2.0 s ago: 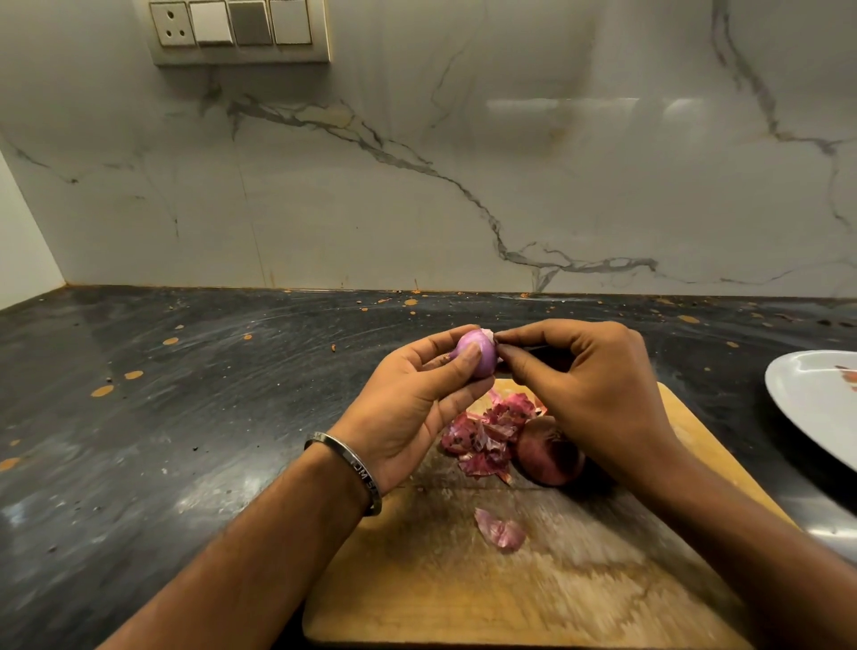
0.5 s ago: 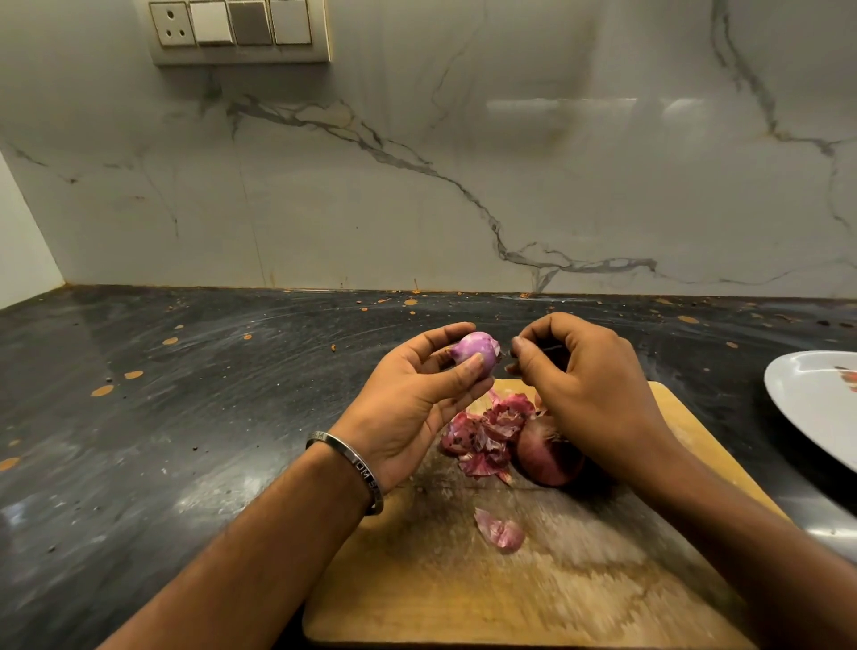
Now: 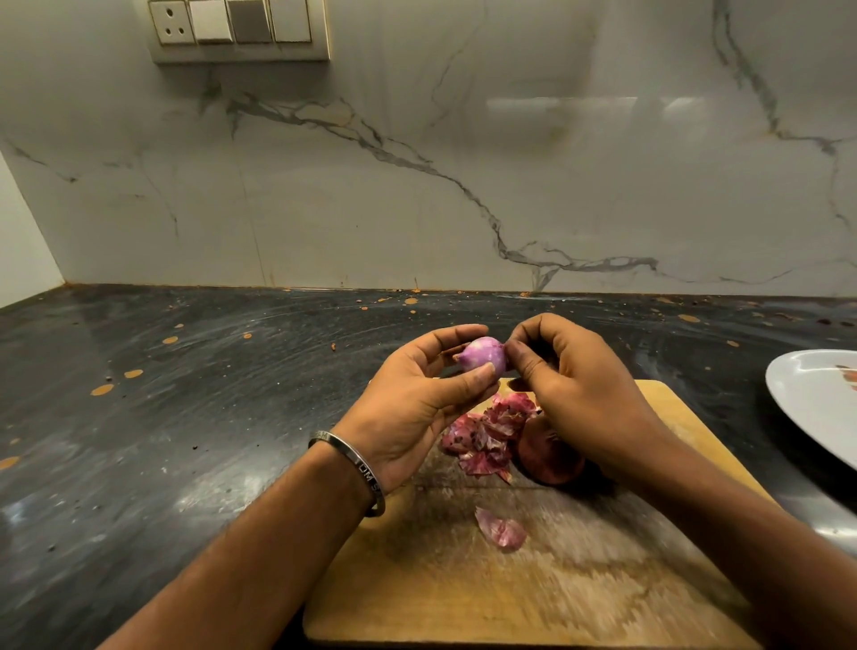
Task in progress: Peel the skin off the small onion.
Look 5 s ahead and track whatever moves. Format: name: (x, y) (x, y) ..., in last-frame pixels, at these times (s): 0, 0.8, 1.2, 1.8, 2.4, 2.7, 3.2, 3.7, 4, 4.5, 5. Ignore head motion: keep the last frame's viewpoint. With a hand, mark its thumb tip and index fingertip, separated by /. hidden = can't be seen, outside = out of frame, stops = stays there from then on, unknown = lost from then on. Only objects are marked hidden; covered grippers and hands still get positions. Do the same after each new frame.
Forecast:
small peeled purple onion: (483, 357) (481, 357) (477, 358) (467, 347) (473, 355) (470, 352) (460, 349) (477, 360) (474, 357) (475, 351) (480, 357)
left hand: (489, 382)/(487, 336) (471, 360)/(483, 331) (478, 362)/(485, 336) (456, 343)/(461, 326) (479, 359)/(484, 344) (465, 339)/(479, 339) (448, 340)/(466, 326) (468, 344)/(483, 337) (457, 335)/(481, 332) (472, 357)/(478, 330) (479, 363)/(484, 331)
right hand: (508, 344)/(504, 355) (491, 351)/(497, 338) (496, 351)/(490, 338) (505, 357)/(495, 363) (497, 357)/(494, 351) (488, 362)/(491, 367) (495, 370)/(480, 362) (504, 350)/(490, 340) (508, 351)/(493, 337) (508, 346)/(497, 344) (508, 356)/(503, 358)

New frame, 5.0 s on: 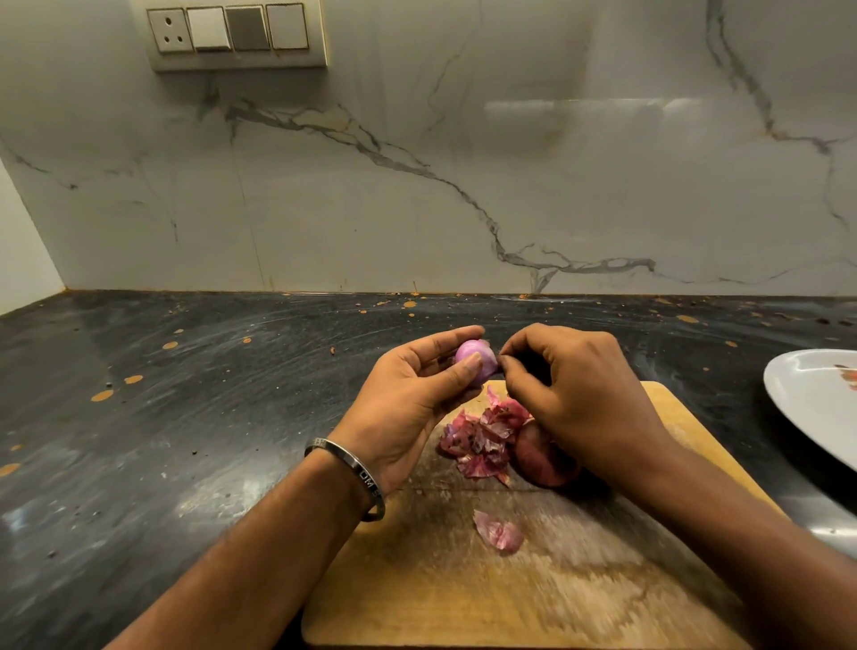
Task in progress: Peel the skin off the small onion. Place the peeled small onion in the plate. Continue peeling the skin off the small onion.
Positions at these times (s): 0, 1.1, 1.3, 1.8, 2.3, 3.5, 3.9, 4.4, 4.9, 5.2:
small peeled purple onion: (477, 360) (481, 361) (482, 359) (490, 358) (499, 355) outside outside stops
left hand: (476, 366)/(481, 334) (465, 350)/(478, 344) (464, 350)/(478, 341) (470, 353)/(476, 344) (495, 344)/(500, 328) outside outside (808, 409)/(797, 380) (558, 450)/(537, 405) (554, 465)/(535, 419)
right hand: (504, 359)/(500, 361) (500, 364)/(492, 343) (502, 356)/(493, 338) (479, 388)/(480, 342) (495, 373)/(495, 329) outside outside (827, 408)/(817, 350) (563, 462)/(543, 393) (535, 478)/(523, 414)

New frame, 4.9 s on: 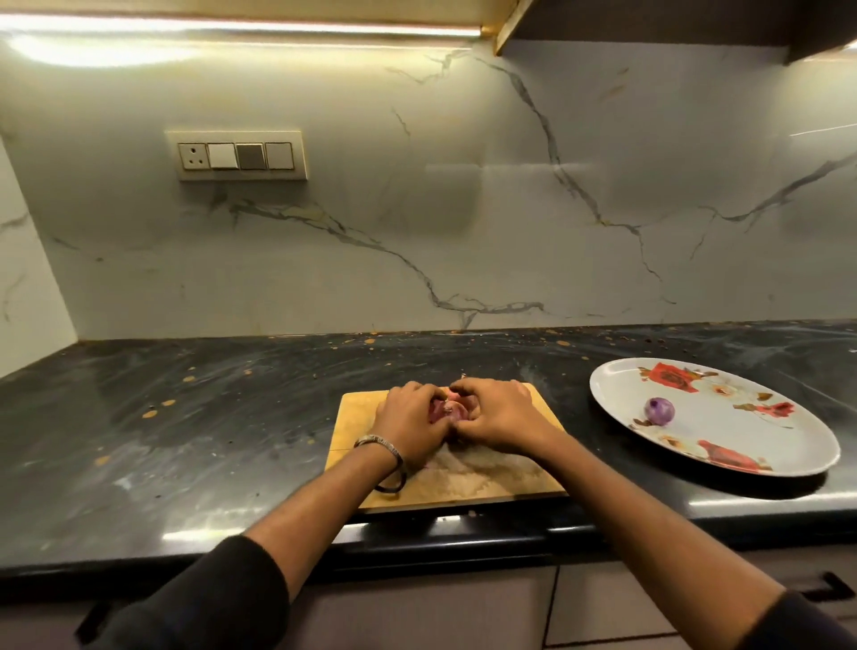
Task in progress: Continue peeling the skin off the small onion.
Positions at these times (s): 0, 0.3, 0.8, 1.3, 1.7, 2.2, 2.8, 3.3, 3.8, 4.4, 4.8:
small red onion with papery skin: (451, 414) (447, 417) (431, 387) (417, 393) (415, 394) (420, 392) (410, 390) (402, 384) (417, 381) (410, 379) (411, 385)
left hand: (454, 417)/(445, 395) (451, 425)/(444, 404) (426, 380)/(429, 369) (411, 379)/(422, 369) (407, 367)/(430, 378) (409, 367)/(423, 367) (404, 353)/(421, 382) (391, 350)/(412, 366) (411, 364)/(418, 365) (418, 384)/(411, 365) (422, 392)/(412, 369)
right hand: (454, 420)/(446, 386) (441, 431)/(436, 400) (420, 395)/(424, 372) (419, 378)/(418, 373) (430, 374)/(425, 376) (428, 367)/(424, 378) (415, 375)/(427, 392) (414, 376)/(426, 395) (423, 370)/(423, 366) (424, 376)/(421, 371) (426, 383)/(426, 379)

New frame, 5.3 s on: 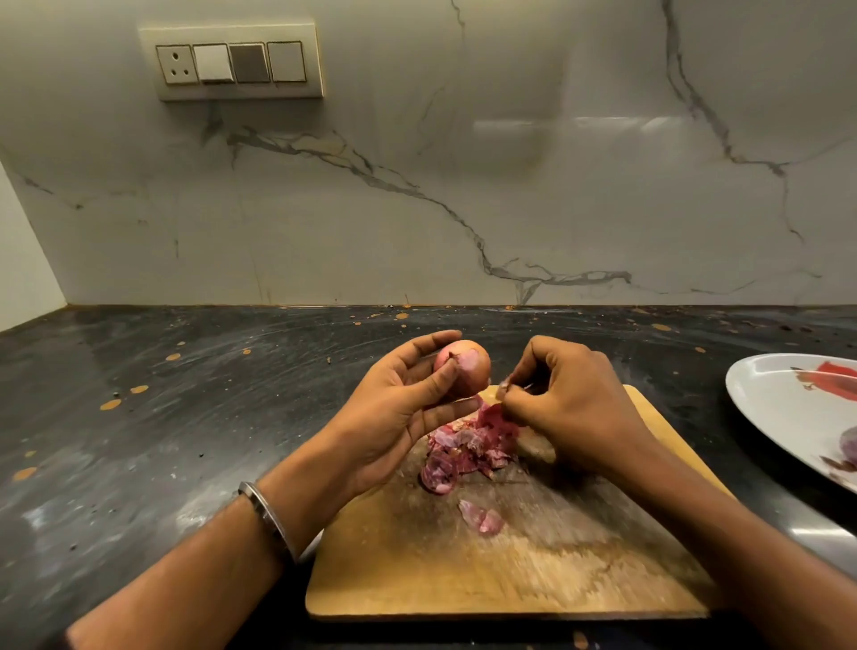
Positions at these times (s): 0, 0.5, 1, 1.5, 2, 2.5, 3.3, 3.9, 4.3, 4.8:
small red onion with papery skin: (462, 369) (466, 375) (465, 389) (466, 393) (466, 376) (461, 376) (475, 381) (456, 359) (470, 382) (473, 386)
left hand: (456, 371)/(461, 339) (452, 362)/(467, 350) (461, 368)/(468, 371) (463, 368)/(470, 374) (454, 361)/(471, 352) (454, 367)/(469, 351) (459, 367)/(477, 354) (448, 360)/(456, 333) (476, 394)/(472, 358) (477, 396)/(471, 360)
right hand: (506, 390)/(515, 388) (485, 371)/(481, 354) (488, 379)/(482, 373) (488, 383)/(482, 376) (507, 365)/(506, 370) (482, 373)/(485, 356) (505, 367)/(507, 369) (494, 397)/(481, 397) (485, 368)/(487, 357) (502, 361)/(503, 367)

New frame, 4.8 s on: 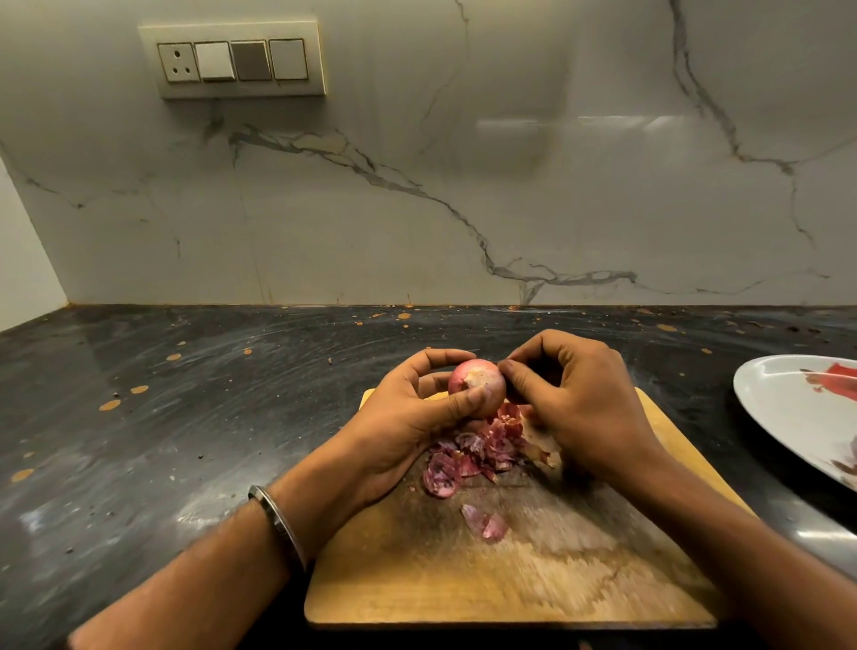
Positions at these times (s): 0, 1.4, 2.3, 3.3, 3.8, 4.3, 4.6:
small red onion with papery skin: (477, 387) (470, 370) (475, 391) (475, 382) (479, 382) (470, 380) (458, 365)
left hand: (481, 399)/(475, 361) (466, 380)/(473, 344) (480, 397)/(488, 365) (475, 393)/(480, 359) (473, 389)/(480, 359) (468, 376)/(478, 356) (441, 349)/(463, 343)
right hand: (506, 363)/(507, 368) (509, 384)/(494, 370) (495, 376)/(492, 385) (494, 366)/(493, 363) (505, 365)/(509, 367) (506, 382)/(493, 372) (497, 390)/(485, 390)

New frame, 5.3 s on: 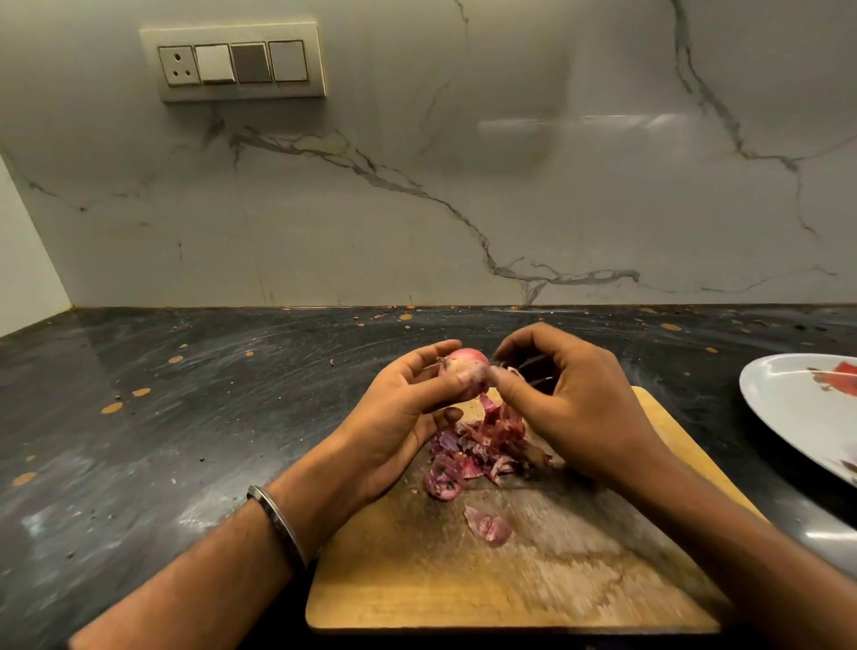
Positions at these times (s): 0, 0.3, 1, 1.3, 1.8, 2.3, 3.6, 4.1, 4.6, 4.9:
small red onion with papery skin: (465, 374) (473, 381) (476, 384) (473, 387) (476, 393) (478, 384) (465, 373) (466, 369) (467, 372) (460, 368)
left hand: (469, 381)/(469, 349) (483, 402)/(489, 354) (477, 390)/(480, 356) (478, 392)/(487, 359) (485, 405)/(488, 367) (476, 388)/(483, 353) (460, 363)/(472, 349) (455, 356)/(472, 356) (461, 351)/(475, 367) (444, 347)/(466, 362)
right hand: (495, 372)/(493, 355) (488, 372)/(483, 352) (492, 377)/(487, 357) (495, 376)/(491, 369) (493, 382)/(497, 377) (509, 371)/(512, 371) (503, 394)/(494, 409) (472, 402)/(499, 369) (482, 391)/(491, 362) (486, 421)/(466, 414)

